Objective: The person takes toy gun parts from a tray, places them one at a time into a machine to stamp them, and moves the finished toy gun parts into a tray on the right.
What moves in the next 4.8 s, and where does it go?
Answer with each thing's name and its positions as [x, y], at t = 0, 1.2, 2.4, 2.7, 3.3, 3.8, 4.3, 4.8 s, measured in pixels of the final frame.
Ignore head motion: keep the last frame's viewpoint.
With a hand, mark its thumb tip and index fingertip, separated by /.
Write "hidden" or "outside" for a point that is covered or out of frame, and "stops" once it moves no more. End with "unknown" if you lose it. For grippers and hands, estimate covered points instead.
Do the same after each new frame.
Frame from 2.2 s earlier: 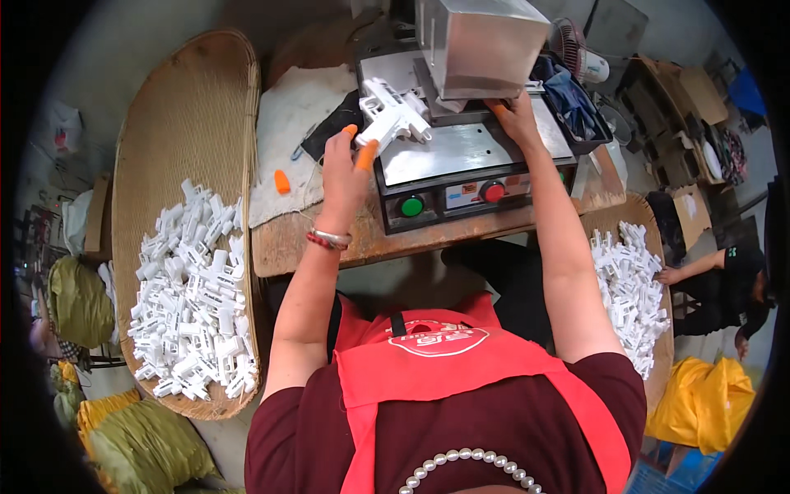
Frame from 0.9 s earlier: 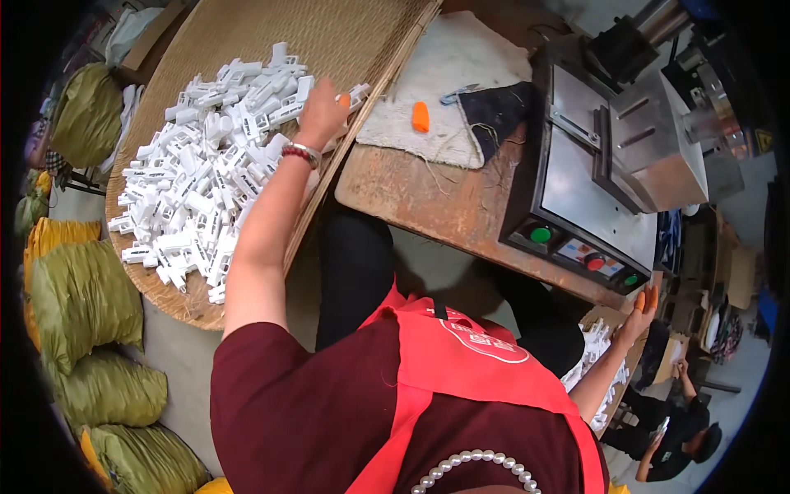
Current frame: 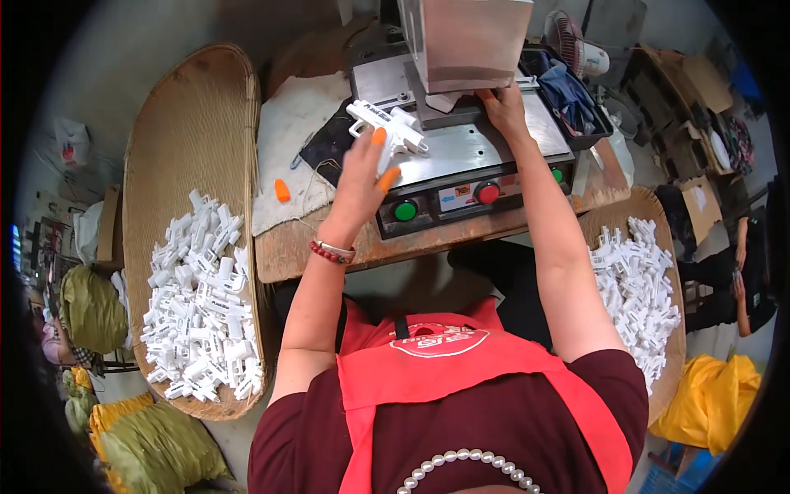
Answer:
white toy gun part: [390, 128] hidden [597, 139] hidden hidden hidden hidden hidden
white toy gun part: hidden [246, 254] [425, 102] [438, 99] hidden hidden [555, 105] hidden
white toy gun part: hidden hidden hidden hidden [236, 282] [328, 138] [406, 136] [445, 97]
left hand: [387, 162]/[376, 131] [243, 244]/[241, 226] [426, 113]/[421, 98] [432, 130]/[422, 104] [246, 282]/[236, 265] [291, 166]/[295, 153] [392, 148]/[389, 127] [438, 122]/[423, 101]
right hand: [478, 90]/[481, 82] [594, 184]/[600, 167] [604, 131]/[623, 121] [610, 191]/[624, 172] [580, 182]/[586, 164] [519, 114]/[511, 97] [589, 117]/[602, 109] [584, 184]/[598, 164]

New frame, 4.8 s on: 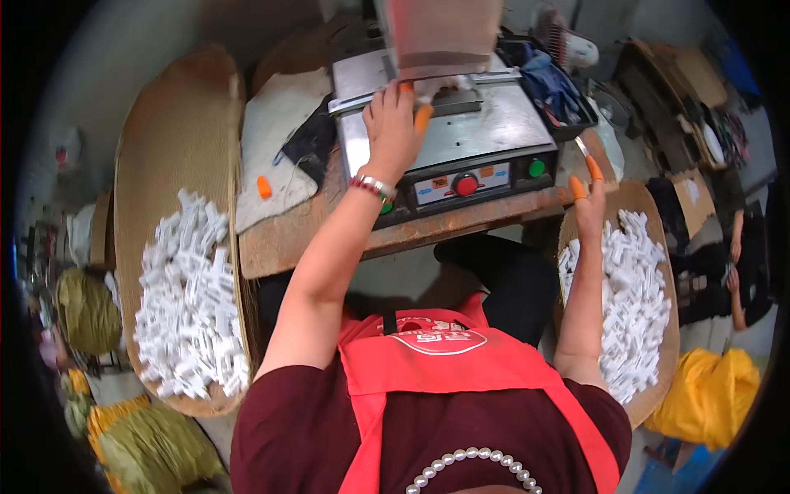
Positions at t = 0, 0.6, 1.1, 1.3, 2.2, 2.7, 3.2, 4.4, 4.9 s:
white toy gun part: hidden [204, 231] [234, 163] [361, 133] [430, 92] hidden hidden [570, 104] hidden
white toy gun part: hidden hidden hidden hidden hidden hidden [213, 220] [399, 98] [422, 92]
left hand: [427, 113]/[412, 91] [225, 240]/[223, 233] [233, 184]/[229, 179] [345, 153]/[330, 133] [388, 184]/[387, 143] [370, 201]/[355, 154] [236, 183]/[233, 181] [393, 129]/[391, 104] [394, 191]/[394, 146]
right hand: [576, 180]/[591, 160] [576, 182]/[582, 164] [529, 137]/[532, 114] [472, 91]/[473, 78] [565, 173]/[577, 154] [562, 164]/[569, 151] [577, 168]/[584, 154] [603, 119]/[616, 110] [547, 170]/[562, 150]

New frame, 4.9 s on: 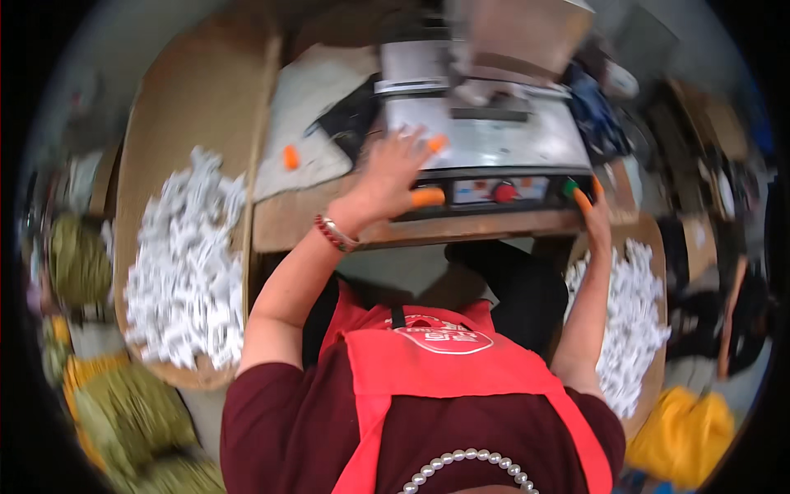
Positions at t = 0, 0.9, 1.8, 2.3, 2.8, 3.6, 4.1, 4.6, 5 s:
white toy gun part: [481, 93] hidden [507, 92] hidden hidden hidden hidden hidden hidden
white toy gun part: hidden [245, 217] [374, 96] [490, 98] [491, 96] [490, 95] [489, 95] [682, 227] hidden
white toy gun part: hidden hidden hidden hidden hidden [228, 218] [446, 121] [465, 130] [516, 91]
left hand: [435, 185]/[444, 140] [231, 221]/[234, 208] [340, 142]/[348, 108] [463, 115]/[475, 91] [445, 189]/[454, 150] [235, 234]/[219, 225] [429, 97]/[403, 65] [430, 163]/[437, 129] [489, 105]/[491, 88]
right hand: [576, 191]/[591, 174] [600, 167]/[610, 151] [541, 88]/[545, 86] [659, 247]/[675, 241] [582, 194]/[594, 183] [579, 172]/[595, 154] [515, 95]/[524, 86] [679, 235]/[696, 231] [600, 203]/[611, 192]

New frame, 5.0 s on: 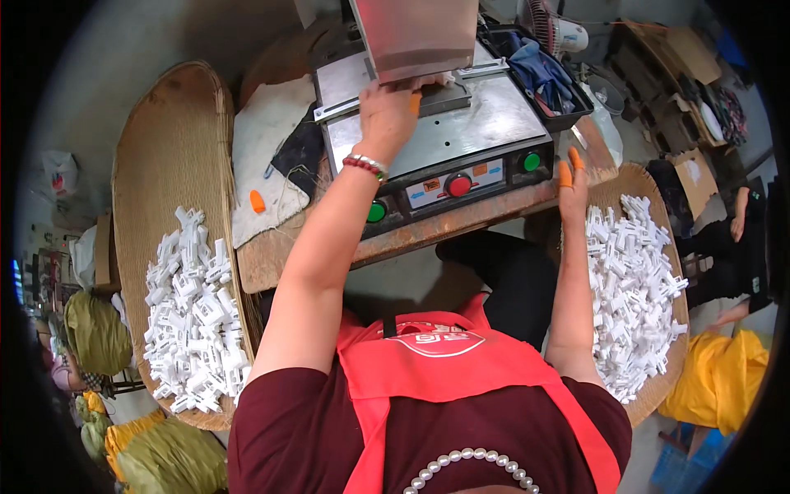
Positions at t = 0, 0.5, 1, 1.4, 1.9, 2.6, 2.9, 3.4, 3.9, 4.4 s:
white toy gun part: [426, 82] [369, 102] [369, 102] [369, 102] [586, 122] hidden hidden hidden hidden hidden
white toy gun part: hidden hidden [227, 250] [317, 151] [391, 95] hidden hidden hidden [422, 86] hidden
white toy gun part: hidden hidden hidden hidden hidden [193, 331] [206, 311] [226, 193] [360, 146] [348, 154]
left hand: [410, 103]/[408, 85] [367, 204]/[359, 170] [232, 249]/[220, 235] [307, 182]/[289, 162] [387, 111]/[381, 94] [322, 215]/[311, 191] [228, 288]/[223, 286] [221, 209]/[226, 203] [353, 171]/[341, 143] [352, 186]/[348, 157]
right hand: [561, 164]/[571, 148] [546, 155]/[553, 138] [563, 157]/[572, 140] [468, 95]/[468, 80] [621, 128]/[635, 118] [542, 152]/[556, 132] [550, 152]/[559, 132] [489, 105]/[487, 91] [455, 70]/[462, 64] [636, 248]/[647, 237]

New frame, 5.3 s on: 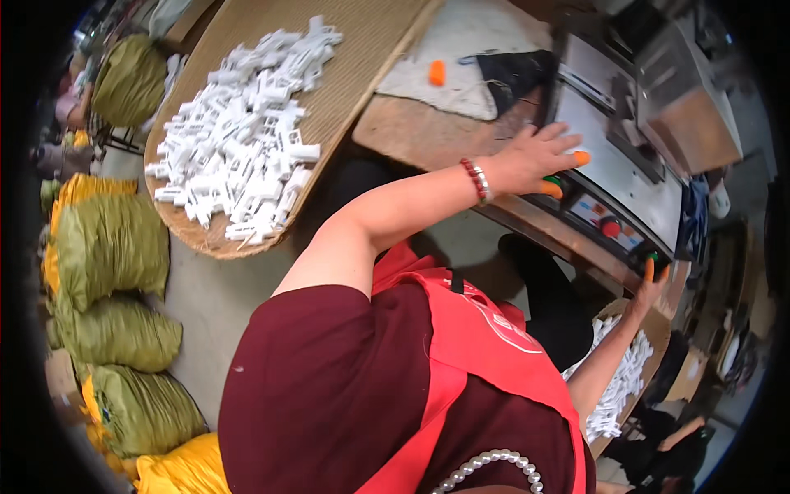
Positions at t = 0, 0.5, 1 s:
white toy gun part: hidden [290, 118] [542, 89]
left hand: [554, 182]/[577, 151] [299, 129]/[278, 124] [511, 50]/[522, 30]
right hand: [650, 259]/[663, 255] [658, 264]/[671, 260] [657, 174]/[665, 167]

